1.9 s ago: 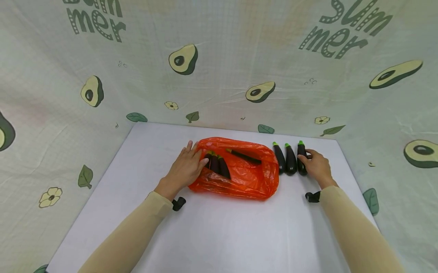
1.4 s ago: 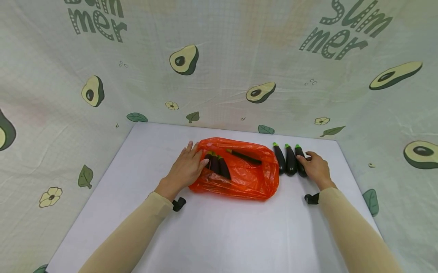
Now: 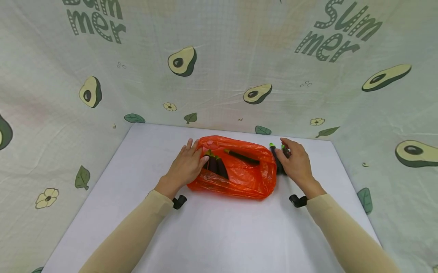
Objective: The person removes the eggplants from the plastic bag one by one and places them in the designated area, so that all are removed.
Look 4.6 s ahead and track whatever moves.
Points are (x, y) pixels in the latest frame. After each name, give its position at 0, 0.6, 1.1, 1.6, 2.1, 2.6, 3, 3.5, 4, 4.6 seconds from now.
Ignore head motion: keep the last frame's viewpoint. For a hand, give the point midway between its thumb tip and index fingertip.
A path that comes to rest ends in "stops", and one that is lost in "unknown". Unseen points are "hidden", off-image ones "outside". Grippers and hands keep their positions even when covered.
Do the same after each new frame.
dark purple eggplant with green stem: (243, 158) (243, 158) (243, 158) (237, 157) (237, 161) (233, 165) (235, 165) (238, 165) (243, 161) (250, 158)
right hand: (282, 145) (239, 162) (239, 163) (244, 159) (243, 162) (240, 165) (240, 167) (241, 163) (245, 160) (253, 155)

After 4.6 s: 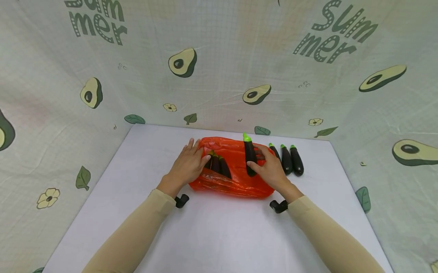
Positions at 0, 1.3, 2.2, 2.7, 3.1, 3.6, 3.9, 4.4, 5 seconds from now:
dark purple eggplant with green stem: (250, 155) (288, 141) (310, 148) (312, 154) (310, 158) (308, 160) (307, 160) stops
right hand: (252, 155) (293, 140) (317, 144) (319, 150) (316, 154) stops

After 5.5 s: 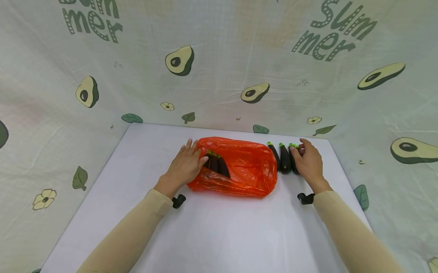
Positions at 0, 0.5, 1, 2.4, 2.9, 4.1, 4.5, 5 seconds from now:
dark purple eggplant with green stem: (223, 167) (223, 167) (223, 167) (228, 166) (231, 162) (250, 152) (262, 153) (289, 155)
right hand: (301, 143) (270, 143) (236, 159) (231, 169) (234, 167) (253, 154) (267, 153) (294, 155)

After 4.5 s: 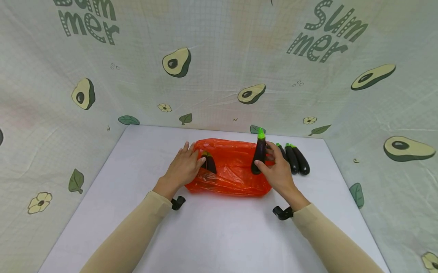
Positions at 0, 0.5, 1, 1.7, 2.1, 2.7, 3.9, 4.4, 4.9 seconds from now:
dark purple eggplant with green stem: (259, 152) (285, 155) (288, 179) (284, 191) stops
right hand: (264, 153) (291, 155) (293, 176) (287, 188) (287, 190) (287, 187) (229, 163) (214, 158) (211, 163)

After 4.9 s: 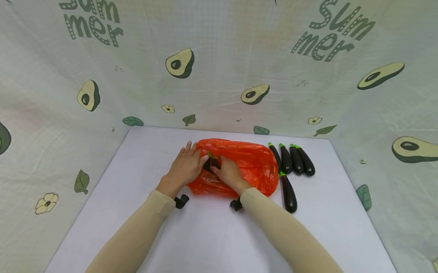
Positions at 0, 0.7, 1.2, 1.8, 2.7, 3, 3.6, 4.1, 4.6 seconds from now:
dark purple eggplant with green stem: (215, 162) (220, 163) (228, 161) (239, 158) (287, 164) (304, 176) (307, 190) (306, 192) (304, 194)
right hand: (215, 164) (222, 167) (229, 162) (241, 154) (293, 157) (307, 168) (308, 183) (306, 185) (304, 186)

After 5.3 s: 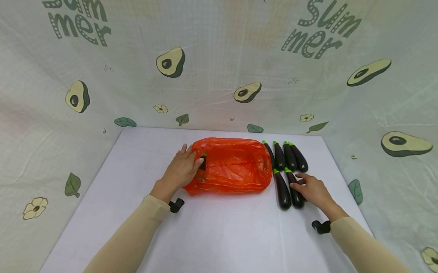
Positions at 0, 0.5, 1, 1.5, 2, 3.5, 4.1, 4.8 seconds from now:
dark purple eggplant with green stem: (203, 162) (203, 162) (203, 162) (203, 162) (203, 162) (209, 159) (218, 155) (236, 145)
right hand: (297, 182) (298, 175) (274, 166) (236, 160) (218, 157) (209, 165) (218, 154) (238, 142)

